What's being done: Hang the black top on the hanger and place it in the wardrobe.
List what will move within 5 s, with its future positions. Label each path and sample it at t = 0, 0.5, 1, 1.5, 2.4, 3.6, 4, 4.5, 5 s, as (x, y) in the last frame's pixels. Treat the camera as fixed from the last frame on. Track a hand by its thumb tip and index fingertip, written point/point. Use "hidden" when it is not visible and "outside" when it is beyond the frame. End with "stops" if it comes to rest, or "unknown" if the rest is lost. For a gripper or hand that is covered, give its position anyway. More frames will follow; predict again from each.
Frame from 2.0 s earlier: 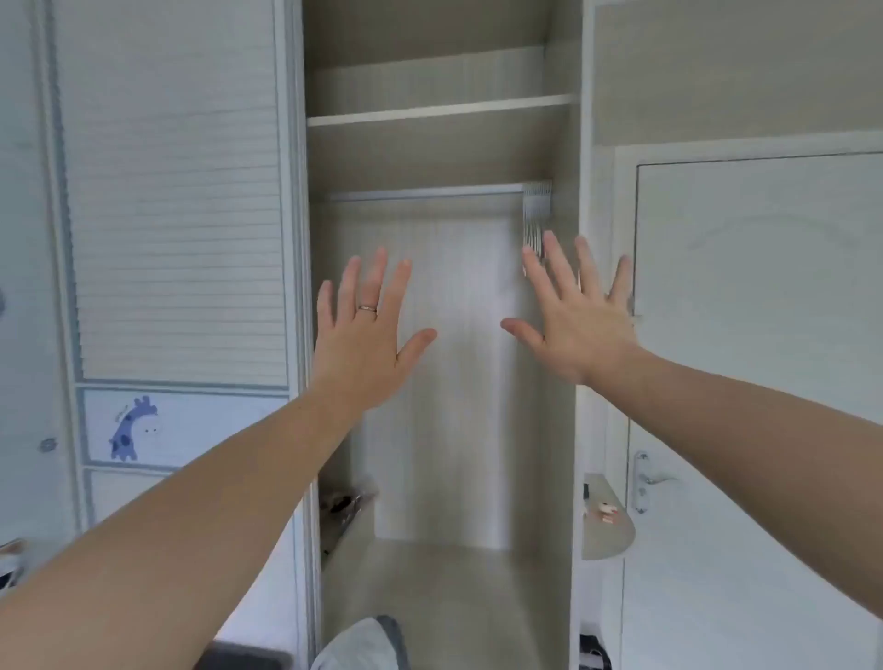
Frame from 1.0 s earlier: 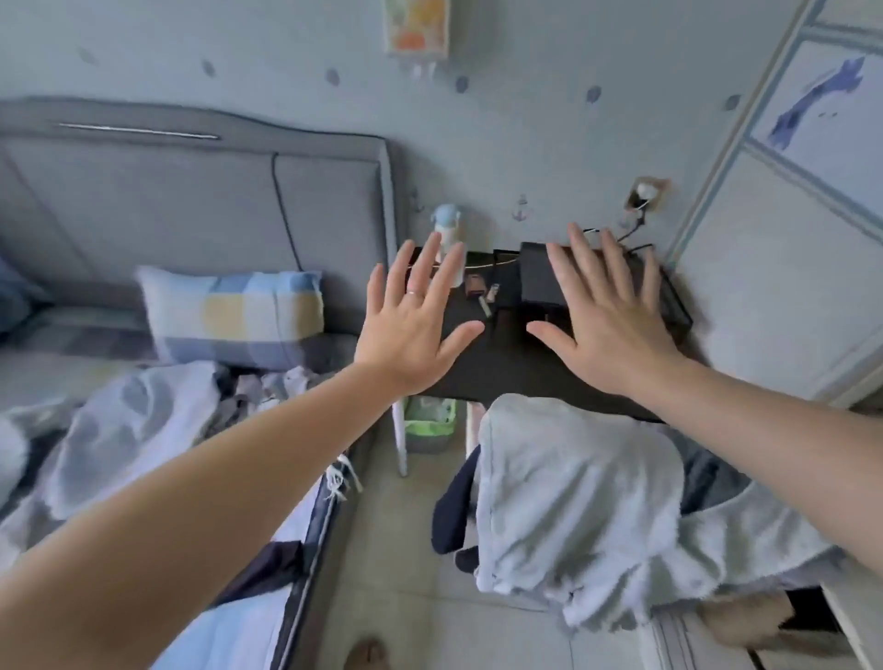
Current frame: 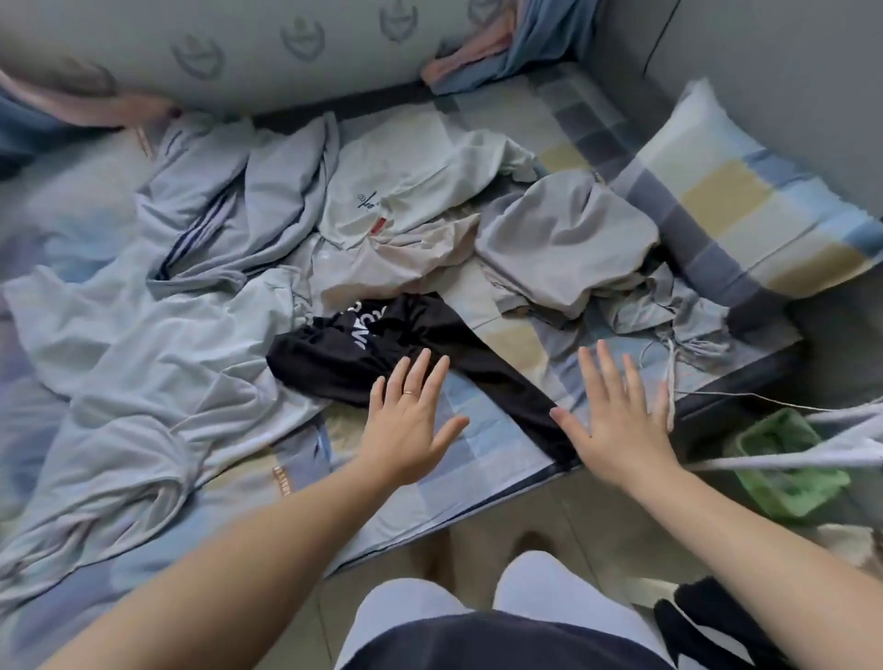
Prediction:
black long-sleeved top: (379, 345) (379, 345) (379, 345) (399, 338) (482, 325) (463, 315) (479, 359) (477, 354) (454, 360)
left hand: (462, 414)/(443, 358) (432, 428)/(411, 395) (426, 391)/(421, 364) (425, 362)/(427, 360) (435, 211)/(445, 214) (427, 204)/(443, 204) (478, 279)/(447, 252) (452, 275)/(462, 282) (387, 257)/(392, 274)
right hand: (560, 406)/(587, 348) (484, 399)/(494, 365) (469, 400)/(466, 365) (487, 341)/(484, 343) (531, 291)/(540, 309) (468, 339)/(458, 329) (497, 234)/(488, 256) (493, 319)/(486, 276) (513, 323)/(533, 338)

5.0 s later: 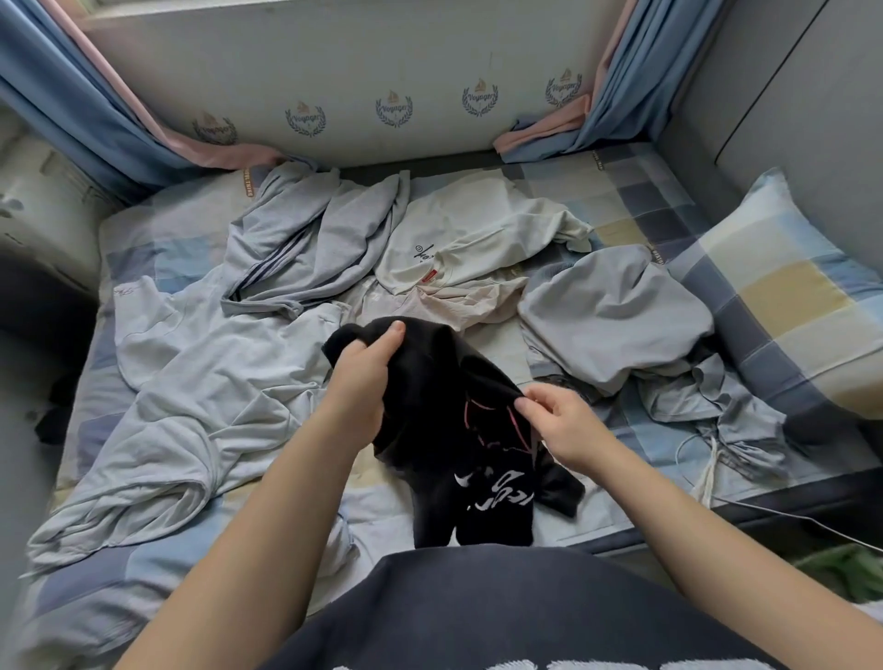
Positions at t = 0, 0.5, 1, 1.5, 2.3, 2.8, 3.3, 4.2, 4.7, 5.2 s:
black long-sleeved top: (455, 428) (521, 409) (473, 440) (491, 436) (486, 427) (509, 422) outside hidden hidden hidden
left hand: (403, 327)/(408, 339) (511, 398)/(512, 393) (459, 349)/(469, 351) (484, 361)/(476, 339) (498, 328)/(484, 332) (460, 299)/(481, 306) (575, 534)/(605, 558) unknown
right hand: (516, 404)/(532, 423) (537, 270)/(514, 274) (464, 471)/(471, 423) (534, 329)/(513, 347) (497, 398)/(493, 370) (597, 351)/(578, 369) outside unknown

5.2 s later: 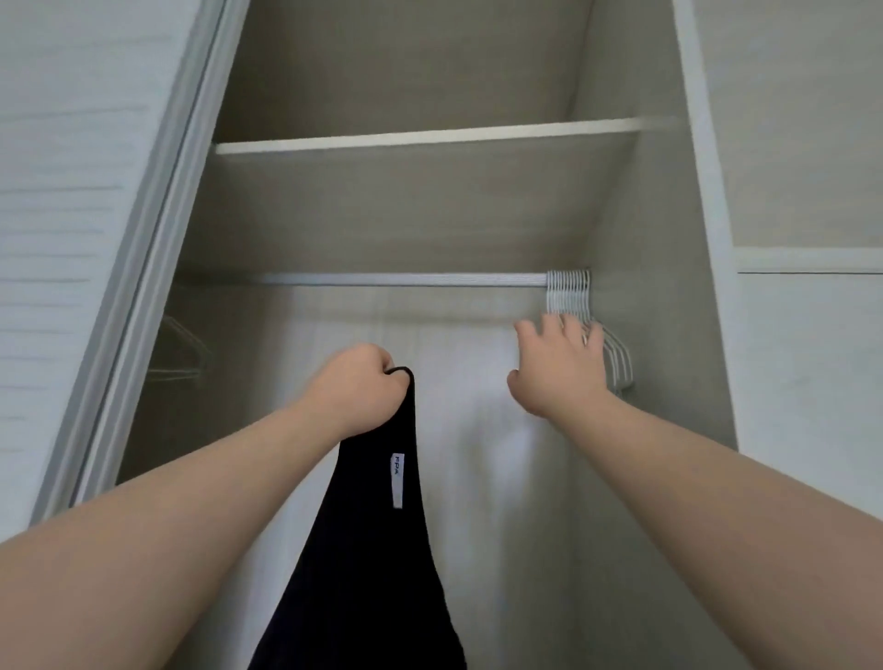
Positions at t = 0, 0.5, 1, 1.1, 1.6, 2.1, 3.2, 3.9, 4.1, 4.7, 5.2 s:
black long-sleeved top: (366, 560) (373, 526) (387, 507) (392, 513) outside hidden hidden hidden hidden hidden hidden
white wire hanger: hidden (540, 356) (526, 318) (519, 311) (775, 305) hidden hidden hidden hidden hidden hidden
left hand: (392, 368)/(374, 388) (381, 375)/(365, 388) (398, 366)/(383, 377) (406, 358)/(393, 373) (448, 354)/(423, 385) outside unknown
right hand: (521, 370)/(525, 337) (579, 338)/(574, 333) (567, 310)/(572, 305) (570, 307)/(569, 307) outside unknown

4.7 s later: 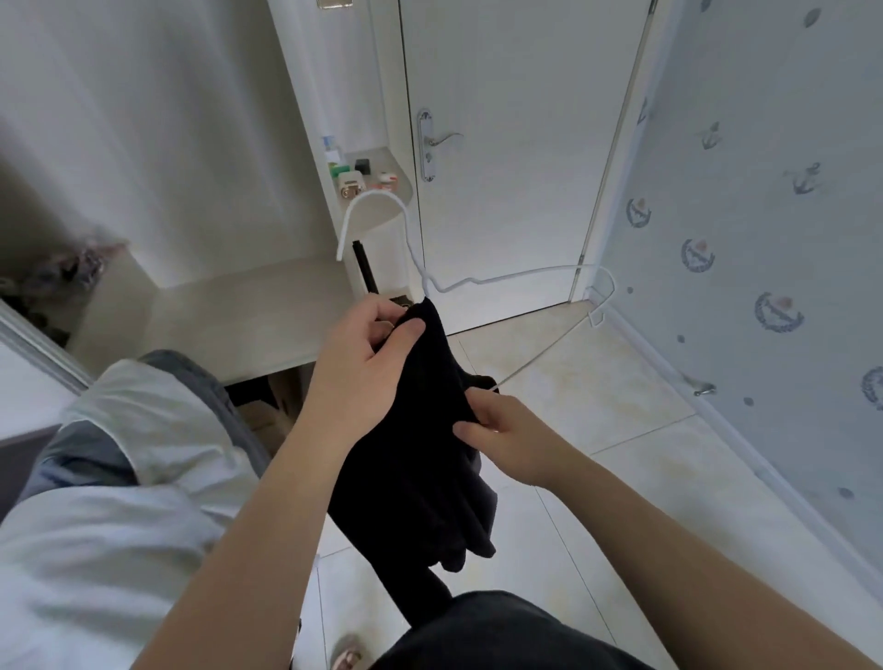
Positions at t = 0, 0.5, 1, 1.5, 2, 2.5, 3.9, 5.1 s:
black long-sleeved top: (417, 463) (400, 499) (420, 502) (480, 512) (484, 513) (453, 498) (435, 464) (439, 494)
white wire hanger: (441, 297) (396, 366) (449, 388) (483, 379) (523, 371) (531, 380) (423, 327) (456, 348)
left hand: (417, 320)/(414, 329) (358, 381)/(373, 382) (421, 421)/(431, 408) (428, 401)/(445, 405) (394, 397)/(416, 380) (312, 386)/(325, 379) (306, 356)/(321, 348) (332, 376)/(347, 366)
right hand: (457, 426)/(471, 434) (532, 437)/(535, 431) (465, 386)/(472, 401) (468, 391)/(481, 420) (520, 362)/(530, 395) (534, 379)/(546, 413) (555, 374)/(534, 414) (553, 425)/(539, 417)

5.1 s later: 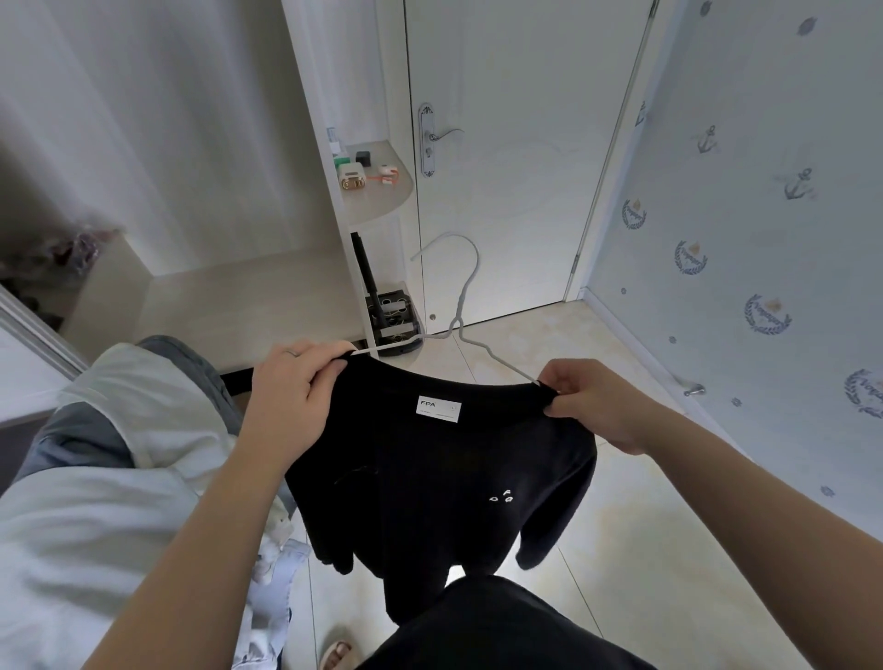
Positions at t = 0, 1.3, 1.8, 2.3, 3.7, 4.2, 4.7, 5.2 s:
black long-sleeved top: (439, 477) (436, 421) (286, 265) (107, 88) outside outside outside outside
white wire hanger: (458, 334) (415, 230) (180, 11) outside outside outside outside outside
left hand: (335, 359)/(350, 350) (297, 262)/(314, 252) (136, 88)/(133, 60) outside outside outside outside outside
right hand: (551, 412)/(538, 404) (522, 296)/(501, 301) (261, 93)/(256, 113) outside outside outside outside outside

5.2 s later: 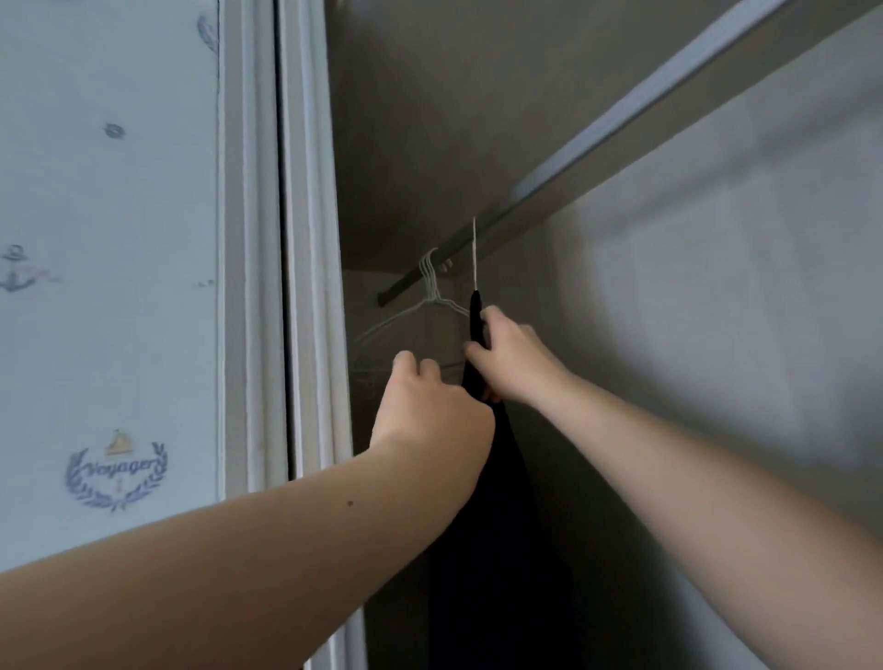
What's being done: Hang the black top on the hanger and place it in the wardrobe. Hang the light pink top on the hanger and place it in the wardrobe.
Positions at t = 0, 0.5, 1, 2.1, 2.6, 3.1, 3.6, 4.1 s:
black long-sleeved top: (494, 546) (421, 549) (455, 562) hidden hidden hidden hidden hidden
white wire hanger: (476, 287) (435, 302) (432, 306) hidden hidden hidden hidden hidden
left hand: (449, 433)/(446, 428) (412, 412)/(398, 414) (450, 476)/(433, 381) unknown
right hand: (465, 339)/(473, 330) (407, 339)/(422, 329) (455, 342)/(472, 285) unknown

